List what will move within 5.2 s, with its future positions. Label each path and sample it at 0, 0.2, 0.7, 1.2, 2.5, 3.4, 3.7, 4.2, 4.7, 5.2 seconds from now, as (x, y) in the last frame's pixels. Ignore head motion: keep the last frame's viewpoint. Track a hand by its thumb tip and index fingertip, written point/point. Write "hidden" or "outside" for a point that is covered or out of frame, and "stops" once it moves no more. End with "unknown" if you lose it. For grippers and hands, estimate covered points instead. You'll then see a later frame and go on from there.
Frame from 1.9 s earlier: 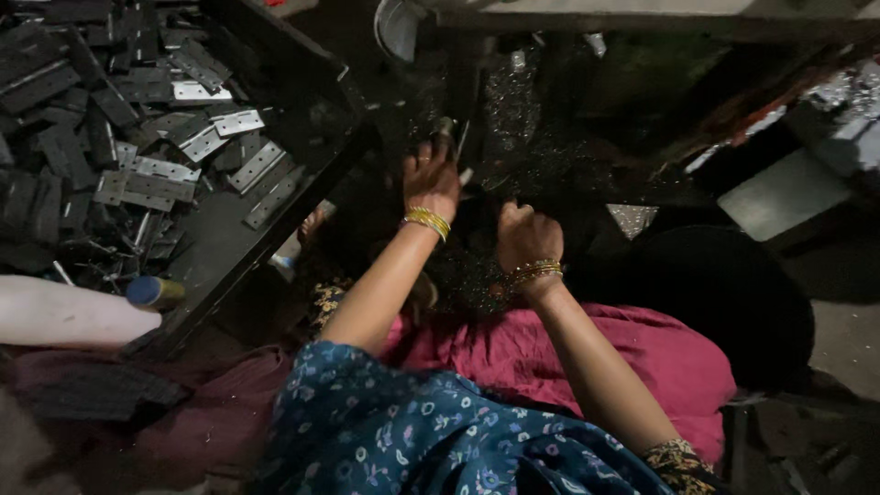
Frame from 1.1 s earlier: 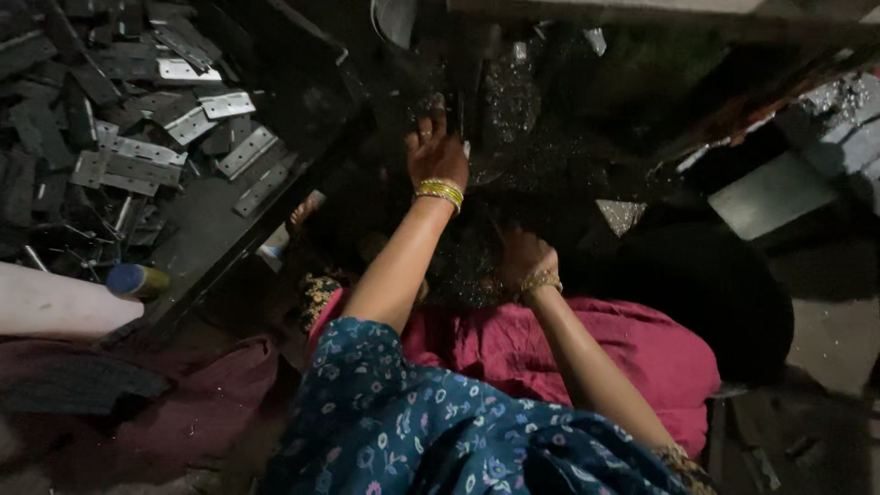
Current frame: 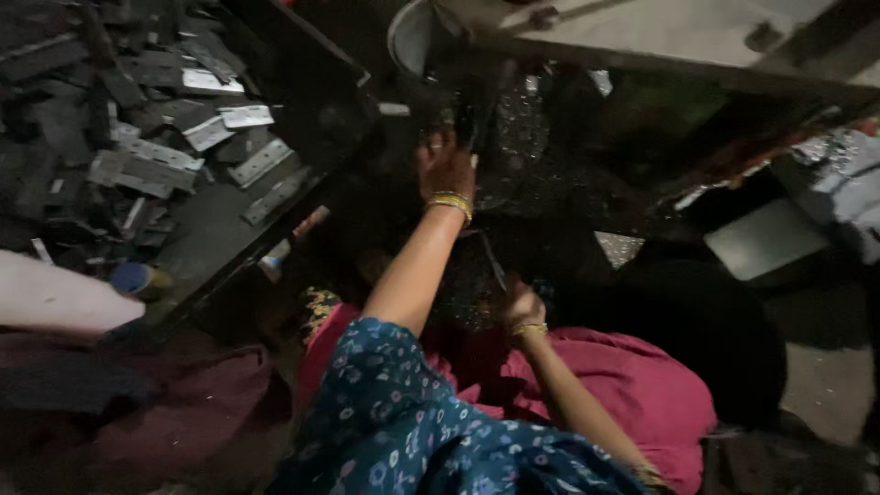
metal tube lever handle: (494, 264) (500, 258) (502, 255) (496, 265) (508, 225) (503, 226) (502, 218) (491, 188) stops
dark steel hinge: (457, 127) (459, 116) (455, 112) (438, 112) hidden hidden hidden hidden hidden hidden
steel hinge with holes: (261, 162) (261, 162) (261, 162) (261, 162) (285, 161) (294, 165) stops
left hand: (475, 155)/(471, 121) (466, 142)/(464, 140) (472, 132)/(478, 107) (454, 145)/(452, 128) (291, 172)/(271, 156) (298, 161)/(277, 159) (298, 161)/(278, 162) (293, 158)/(272, 158) stops
right hand: (488, 282)/(498, 283) (494, 270)/(508, 276) (497, 274)/(516, 278) (502, 288)/(509, 278) (517, 231)/(524, 227) (514, 232)/(519, 228) (496, 223)/(500, 215) (499, 472)/(446, 461) outside/(405, 485) (502, 443)/(429, 419)

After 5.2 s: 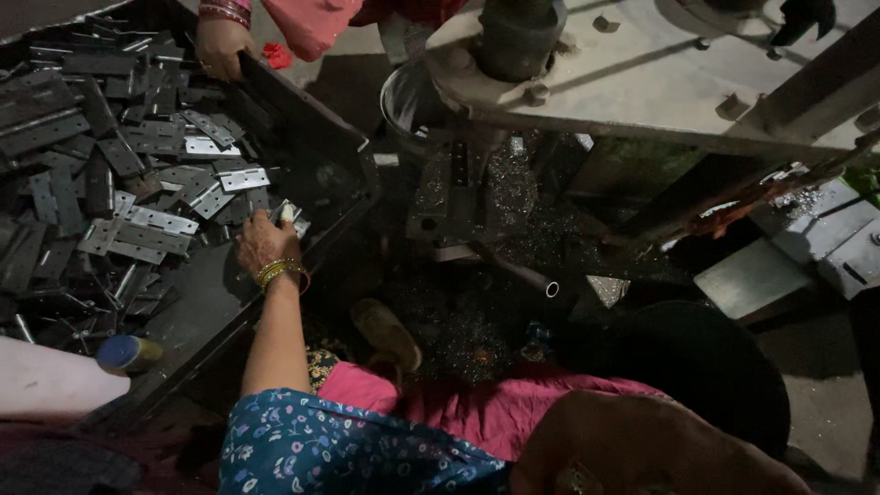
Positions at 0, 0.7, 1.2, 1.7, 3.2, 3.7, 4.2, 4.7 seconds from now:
metal tube lever handle: (516, 271) (498, 258) (503, 267) (500, 280) (512, 268) stops
steel hinge with holes: (289, 221) (283, 221) (285, 225) (276, 203) (475, 342) (488, 351) (490, 362) (483, 348)
left hand: (287, 215)/(265, 218) (284, 225)/(280, 216) (286, 229)/(285, 213) (279, 208)/(279, 198) (442, 345)/(441, 309) (482, 368)/(478, 342) (489, 373)/(473, 346) (493, 388)/(482, 342)
right hand: outside (500, 267)/(502, 270) (499, 287)/(499, 288) (490, 304)/(492, 293) outside (494, 384)/(485, 355) (491, 383)/(482, 376) (488, 391)/(486, 380)

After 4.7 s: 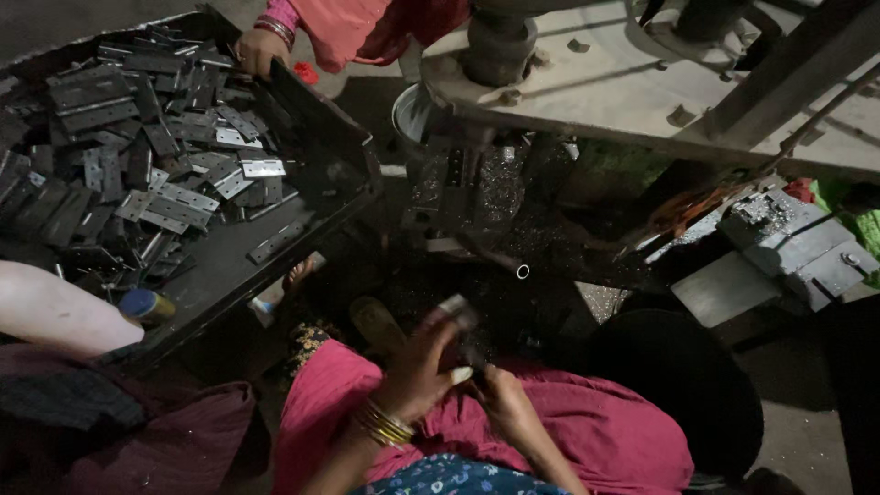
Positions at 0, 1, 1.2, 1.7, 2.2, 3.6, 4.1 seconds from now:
metal tube lever handle: (492, 257) (492, 274) (485, 312) (486, 309) (490, 276) (493, 256) (493, 256)
steel hinge with holes: (465, 334) (442, 189) (445, 184) (446, 175) (446, 208) (479, 288) (474, 297)
left hand: (471, 369)/(462, 325) (461, 220)/(454, 198) (462, 214)/(460, 185) (468, 208)/(463, 181) (465, 251)/(454, 218) (474, 307)/(469, 289) (472, 308)/(462, 289)
right hand: (470, 382)/(469, 372) (508, 288)/(511, 290) (503, 337)/(509, 316) (502, 324)/(510, 323) (493, 291)/(502, 288) (492, 320)/(492, 293) (480, 326)/(488, 292)

